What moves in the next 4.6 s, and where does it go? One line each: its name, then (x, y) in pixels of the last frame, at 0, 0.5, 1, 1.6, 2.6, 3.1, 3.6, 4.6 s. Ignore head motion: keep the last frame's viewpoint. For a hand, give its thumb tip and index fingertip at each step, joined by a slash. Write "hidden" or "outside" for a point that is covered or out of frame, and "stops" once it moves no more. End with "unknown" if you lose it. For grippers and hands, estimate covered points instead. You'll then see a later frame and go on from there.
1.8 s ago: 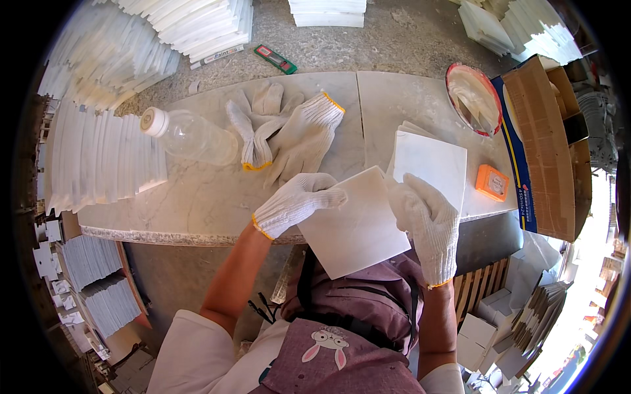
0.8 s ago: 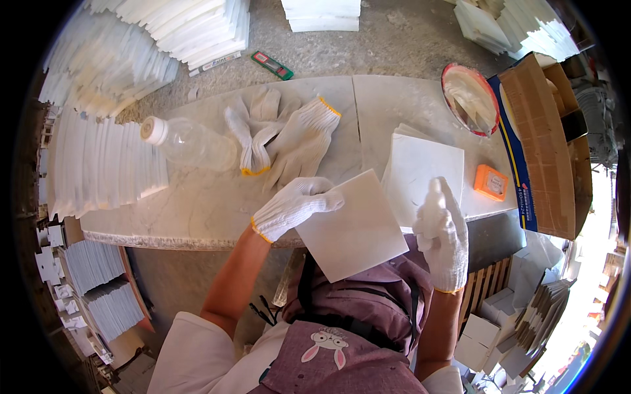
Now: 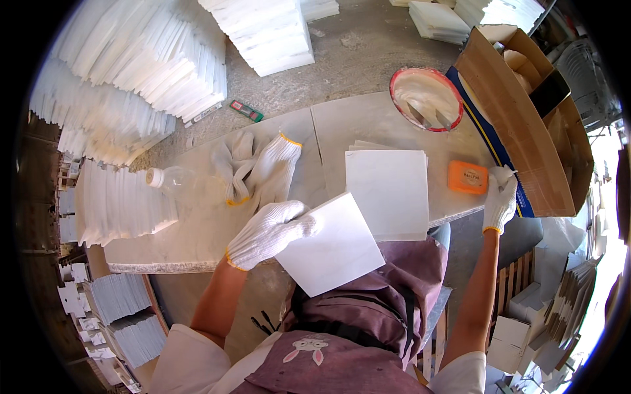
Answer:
white square marble tile: (329, 244) (340, 259) (370, 149) (381, 87) (360, 188) (366, 198) (381, 203) (396, 207)
flat metal scraper blade: (443, 119) (443, 119) (443, 119) (443, 119) (472, 204) (458, 247) (417, 255) (419, 261)
left hand: (314, 223)/(298, 229) (331, 225)/(326, 231) (332, 120)/(346, 132) (387, 52)/(374, 64) (330, 169)/(332, 166) (352, 175)/(337, 181) (362, 184)/(353, 166) (412, 255)/(415, 241)
right hand: (493, 176)/(506, 169) (445, 254)/(433, 228) (414, 179)/(400, 170) (445, 160)/(451, 154) (473, 227)/(464, 213) (448, 264)/(438, 260) (423, 279)/(417, 262) (428, 285)/(417, 272)

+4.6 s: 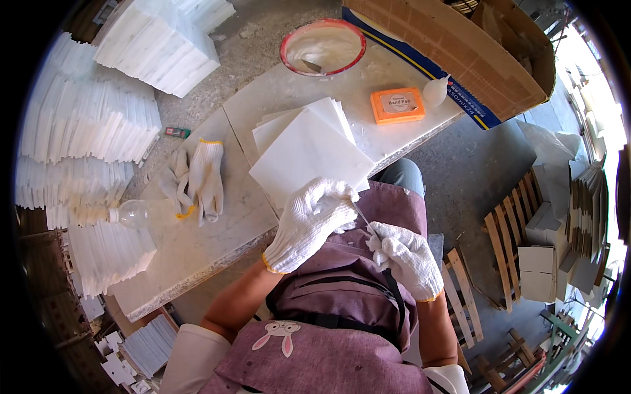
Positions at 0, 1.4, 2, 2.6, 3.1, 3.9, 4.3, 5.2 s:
white square marble tile: (312, 164) (319, 175) (314, 178) (316, 179) stops
flat metal scraper blade: (361, 214) (344, 170) (341, 179) (343, 174) (349, 171) (357, 159) (355, 162) (354, 165)
left hand: (350, 210)/(349, 194) (324, 135)/(337, 122) (327, 135)/(338, 122) (329, 134)/(339, 121) (335, 131)/(341, 123) stops
right hand: (387, 239)/(373, 228) (379, 164)/(365, 156) (391, 170)/(358, 165) (384, 165)/(357, 158) (392, 172)/(366, 159) (394, 178)/(378, 159) (392, 180)/(378, 160) (402, 184)/(378, 164)

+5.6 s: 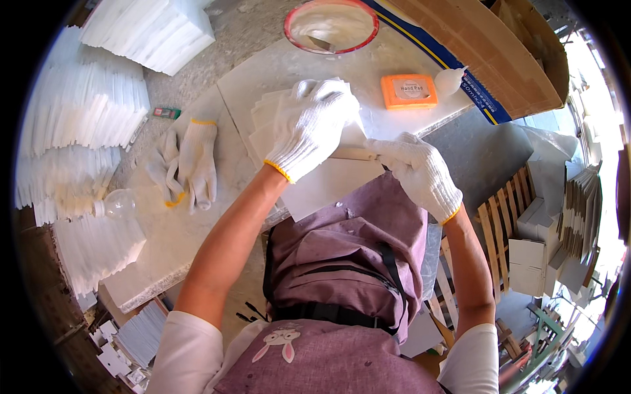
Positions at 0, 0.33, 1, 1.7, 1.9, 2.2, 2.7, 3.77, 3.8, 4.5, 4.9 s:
flat metal scraper blade: (354, 154) (380, 216) (374, 238) (386, 163) (353, 151) (356, 156) (383, 160) (370, 171) (369, 174) (365, 165) (404, 167)
left hand: (343, 114)/(352, 109) (339, 117)/(349, 104) (371, 244)/(369, 234) (319, 153)/(326, 129) (309, 139)/(317, 113) (308, 138)/(317, 112) (325, 146)/(335, 120) (332, 145)/(341, 118) stops
right hand: (397, 163)/(374, 149) (410, 228)/(401, 205) (383, 252)/(378, 235) (409, 186)/(399, 164) (386, 165)/(374, 148) (392, 171)/(377, 155) (392, 180)/(383, 162) (384, 192)/(371, 171) (383, 193)/(371, 173) (379, 190)/(367, 170) (404, 199)/(391, 177)

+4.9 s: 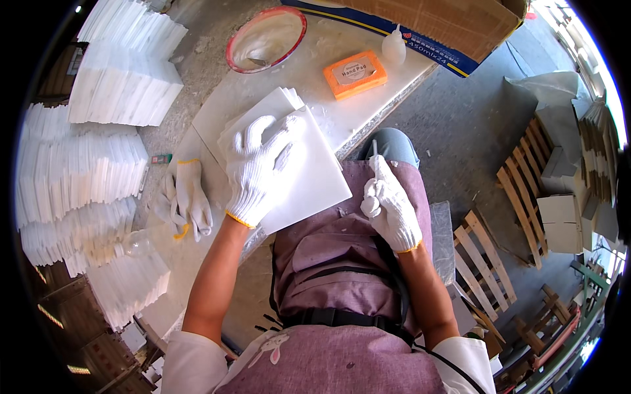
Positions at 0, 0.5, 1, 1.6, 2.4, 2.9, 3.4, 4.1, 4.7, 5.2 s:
white square marble tile: (291, 171) (292, 176) (292, 178) (293, 178) (293, 179) (292, 179) (294, 179) (292, 178) (286, 175) (259, 175)
flat metal scraper blade: (376, 152) (377, 190) (376, 151) (346, 139) (343, 135) (334, 130) (340, 136) (365, 138) (303, 187) (283, 200)
left hand: (292, 151)/(292, 126) (277, 162)/(263, 129) (273, 165)/(259, 138) (305, 147)/(300, 121) (304, 148)/(300, 121) (305, 149)/(302, 122) (304, 148)/(300, 120) (306, 145)/(299, 121) (296, 149)/(283, 114) (251, 158)/(238, 144)
right hand: (381, 185)/(367, 165) (372, 212)/(360, 201) (369, 184)/(366, 179) (349, 174)/(358, 136) (350, 174)/(351, 135) (349, 165)/(343, 142) (343, 170)/(347, 129) (373, 164)/(362, 163) (333, 200)/(324, 188) (310, 200)/(297, 186)

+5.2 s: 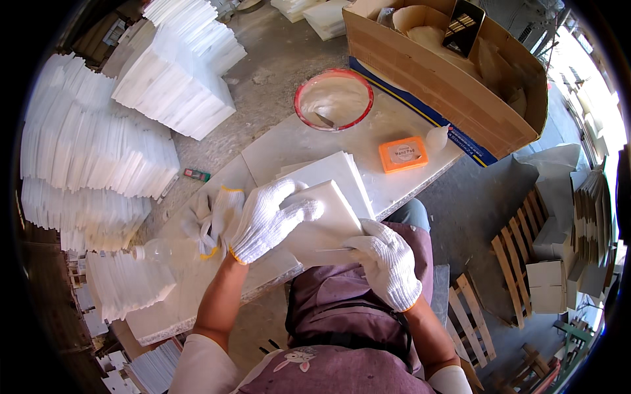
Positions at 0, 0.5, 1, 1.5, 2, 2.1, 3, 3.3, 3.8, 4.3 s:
white square marble tile: (318, 225) (319, 221) (319, 202) (310, 207) (311, 206) (309, 205) (307, 206) (307, 206) stops
flat metal scraper blade: (335, 249) (370, 208) (367, 118) (352, 113) (341, 113) (329, 123) (291, 164) (289, 165) (291, 162) (300, 122)
left hand: (317, 209)/(301, 192) (304, 204)/(290, 198) (291, 177)/(292, 182) (276, 191)/(275, 191) (279, 191)/(279, 188) (279, 190)/(279, 188) (282, 194)/(282, 185) (281, 194)/(283, 185) (280, 193)/(282, 186) (276, 192)/(279, 190)
right hand: (357, 252)/(352, 240) (377, 223)/(373, 213) (387, 139)/(381, 123) (366, 117)/(366, 111) (367, 123)/(358, 116) (363, 131)/(352, 123) (329, 178)/(322, 158) (328, 180)/(321, 160) (330, 172)/(323, 156) (334, 128)/(325, 120)

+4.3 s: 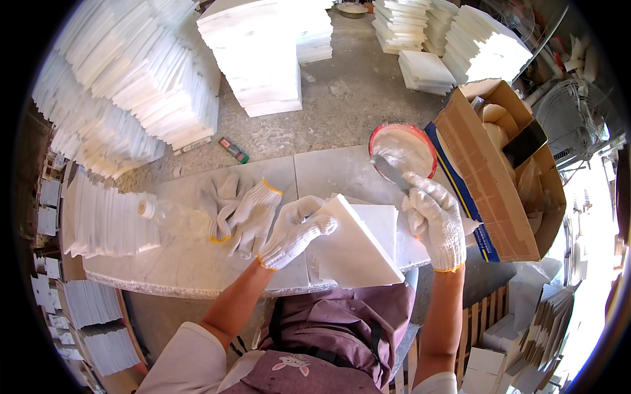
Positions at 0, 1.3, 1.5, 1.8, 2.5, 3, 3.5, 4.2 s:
white square marble tile: (350, 246) (346, 251) (338, 250) (335, 249) (345, 249) stops
small translucent squeeze bottle: (468, 226) (468, 226) (468, 226) (465, 229) (439, 220) (381, 210) (376, 209) (375, 208)
flat metal scraper blade: (391, 173) (412, 168) stops
left hand: (333, 220)/(333, 217) (323, 225)/(324, 215) (318, 221)/(321, 213) (314, 218)/(318, 213) (325, 218)/(332, 215) (330, 219)/(338, 213) (330, 220)/(340, 211) (329, 223)/(337, 216)
right hand: (414, 193)/(406, 179) (420, 178)/(422, 170) (422, 193)/(436, 180) (462, 237)/(481, 233) (440, 231)/(445, 203) (392, 206)/(383, 186) (379, 199)/(374, 183) (377, 200)/(370, 182)

